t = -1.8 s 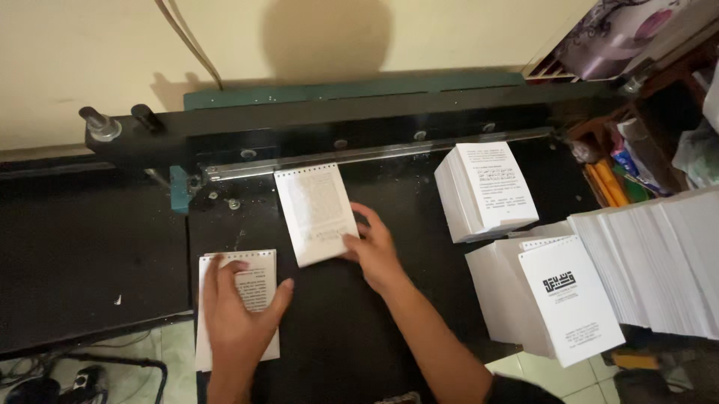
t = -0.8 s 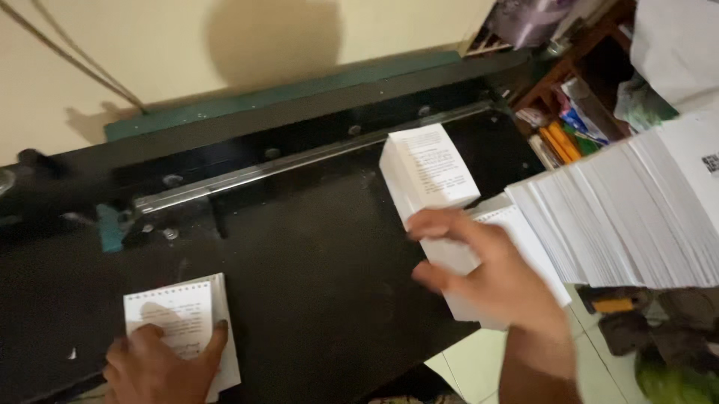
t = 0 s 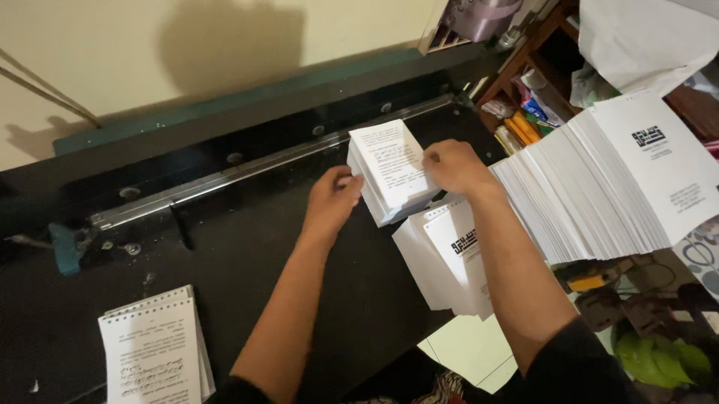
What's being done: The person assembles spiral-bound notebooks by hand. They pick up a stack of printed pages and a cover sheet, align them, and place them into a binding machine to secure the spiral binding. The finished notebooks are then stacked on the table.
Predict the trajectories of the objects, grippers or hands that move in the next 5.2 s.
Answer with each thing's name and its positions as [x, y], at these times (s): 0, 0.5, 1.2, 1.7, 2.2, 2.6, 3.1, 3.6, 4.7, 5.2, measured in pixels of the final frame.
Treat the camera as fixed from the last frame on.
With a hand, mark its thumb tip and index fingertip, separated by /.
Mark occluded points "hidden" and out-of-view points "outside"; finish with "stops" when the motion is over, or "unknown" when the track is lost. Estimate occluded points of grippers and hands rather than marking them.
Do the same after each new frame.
batch of printed pages with blank back: [392, 164] [353, 156] [291, 264] [284, 259] [245, 250] [228, 242] [211, 219] stops
left hand: [363, 183]/[351, 177] [348, 179]/[341, 165] [291, 279]/[281, 271] [289, 275]/[278, 269] [266, 269]/[256, 258] [181, 332]/[129, 320] [206, 348]/[133, 341] stops
right hand: [425, 167]/[425, 166] [410, 160]/[411, 143] [302, 275]/[295, 258] [297, 270]/[292, 263] [289, 277]/[289, 235] [255, 263]/[257, 228] [237, 237]/[239, 206] stops

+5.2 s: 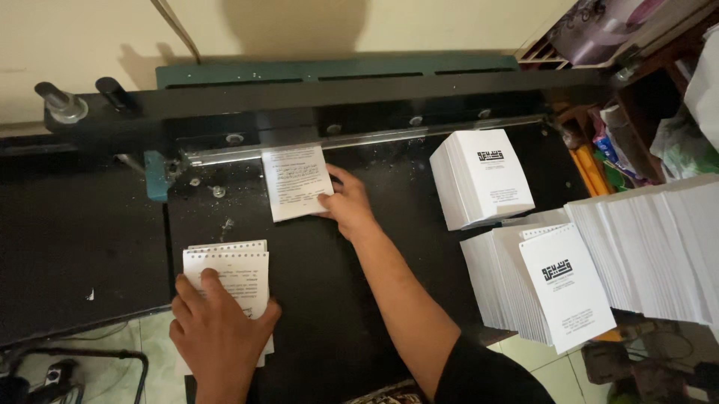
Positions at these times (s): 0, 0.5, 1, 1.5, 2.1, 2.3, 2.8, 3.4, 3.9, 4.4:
batch of printed pages with blank back: [299, 180] [301, 181] [370, 224] [377, 308] [323, 355] [320, 340] [306, 301] [206, 324] [229, 307] [260, 318]
left hand: [276, 312]/[209, 282] [275, 310]/[209, 282] [290, 298]/[226, 274] [359, 379]/[348, 293] outside/[328, 285] [376, 373]/[314, 332] [359, 364]/[286, 314] [263, 328]/[189, 331] [272, 318]/[203, 312] [425, 265]/[405, 229]
right hand: [321, 203]/[323, 172] [324, 207]/[325, 174] [392, 254]/[399, 216] [404, 296]/[404, 259] [347, 331]/[329, 284] [321, 321]/[294, 286] [315, 274]/[281, 269] [376, 278]/[369, 261] [541, 343]/[531, 300] [538, 191]/[540, 181]

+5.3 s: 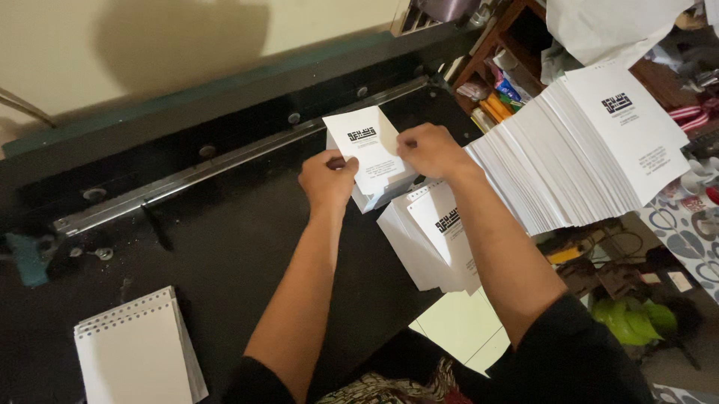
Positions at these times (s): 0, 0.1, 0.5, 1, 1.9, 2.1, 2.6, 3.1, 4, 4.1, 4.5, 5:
batch of pages with black logo cover: [366, 150] [365, 150] [361, 148] [358, 151] [274, 261] [288, 272] [292, 277] [243, 263] [183, 230] [179, 218] [171, 217] [167, 218]
left hand: [353, 168]/[347, 160] [353, 171]/[345, 163] [352, 169]/[340, 162] [349, 168]/[337, 164] [276, 285]/[256, 272] [297, 290]/[282, 279] [302, 287]/[287, 289] [272, 282]/[264, 279] [186, 352]/[107, 350] [187, 352]/[109, 349] [194, 354]/[108, 345] [194, 356]/[107, 345]
right hand: [405, 150]/[399, 153] [407, 149]/[402, 149] [403, 155]/[399, 146] [415, 165]/[397, 149] [292, 279]/[292, 228] [302, 288]/[293, 265] [304, 286]/[298, 280] [298, 281]/[295, 244] [233, 248]/[231, 216] [229, 235]/[225, 202] [222, 229]/[224, 199] [221, 230]/[218, 199]

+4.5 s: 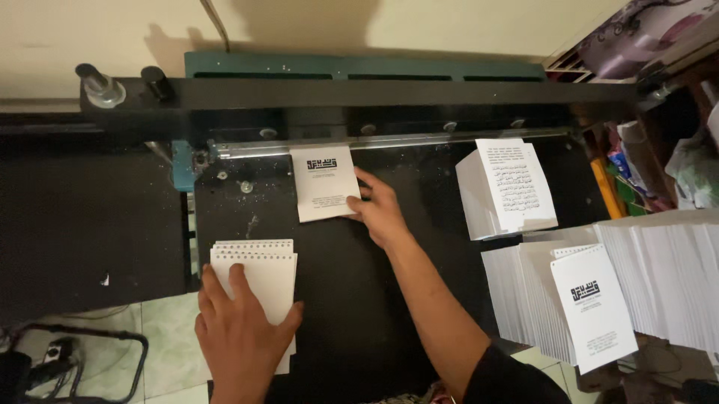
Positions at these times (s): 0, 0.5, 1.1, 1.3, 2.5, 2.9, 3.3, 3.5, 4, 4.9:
batch of pages with black logo cover: [326, 182] [328, 183] [334, 191] [361, 211] hidden [367, 281] stops
batch of pages with Arabic text: [513, 183] [513, 183] [513, 183] [513, 183] [513, 183] [513, 183] [509, 180] [509, 180] [514, 180] [454, 149]
left hand: [299, 313]/[236, 275] [298, 314]/[236, 274] [309, 315]/[237, 277] [315, 300]/[252, 279] unknown
right hand: [349, 205]/[355, 176] [349, 207]/[353, 175] [353, 211]/[353, 178] [378, 233]/[376, 196] [586, 398]/[507, 351] [657, 340]/[643, 302] [553, 205]/[558, 196] [550, 202]/[551, 209] [561, 205]/[556, 203] [638, 185]/[645, 159]

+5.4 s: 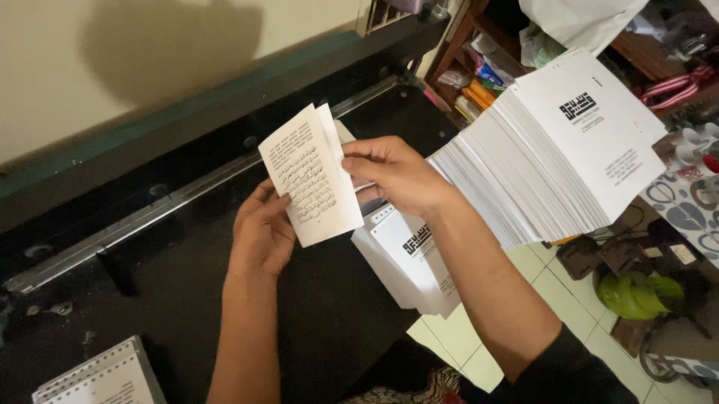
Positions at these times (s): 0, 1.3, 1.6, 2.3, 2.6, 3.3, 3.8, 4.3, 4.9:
batch of pages with Arabic text: [308, 176] [223, 240] [226, 292] [247, 316] [241, 312] [159, 312] [102, 279] [90, 278] [93, 276]
left hand: [290, 203]/[285, 182] [222, 267]/[209, 234] [231, 319]/[209, 302] [273, 317]/[261, 313] [261, 318]/[252, 314] [184, 388]/[150, 372] outside outside outside
right hand: [342, 171]/[327, 168] [344, 161]/[345, 121] [273, 308]/[268, 243] [279, 315]/[272, 310] [276, 314]/[269, 300] [232, 312]/[232, 267] [178, 283]/[180, 242] [171, 280]/[175, 240] [174, 280]/[174, 241]

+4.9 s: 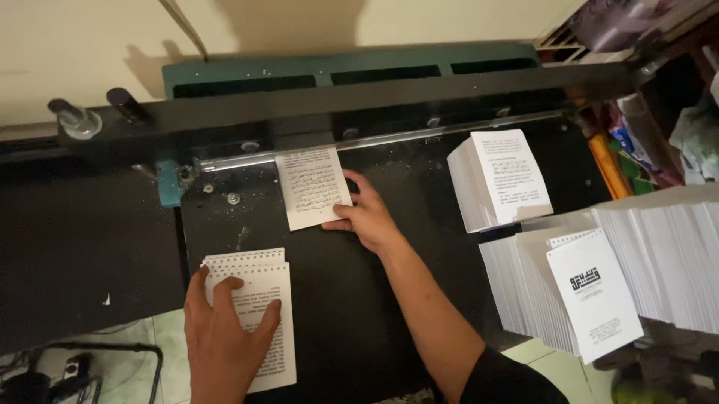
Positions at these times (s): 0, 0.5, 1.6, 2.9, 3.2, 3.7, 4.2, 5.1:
batch of pages with Arabic text: [315, 187] [325, 195] [244, 306] [257, 318] stops
batch of printed text pages: [511, 176] [511, 176] [511, 176] [485, 173] [432, 176] [403, 240] [401, 236] [324, 213]
left hand: [275, 310]/[241, 291] [277, 302]/[247, 283] [287, 314]/[219, 312] [487, 188]/[478, 175] [420, 213]/[418, 185] [404, 260]/[397, 249] [405, 260]/[399, 246] [281, 322]/[231, 296]
right hand: [335, 215]/[340, 180] [348, 229]/[354, 190] [495, 310]/[500, 266] [553, 194]/[539, 178] [492, 222]/[548, 175] [412, 262]/[416, 241] [404, 261]/[406, 241] [352, 244]/[352, 207]

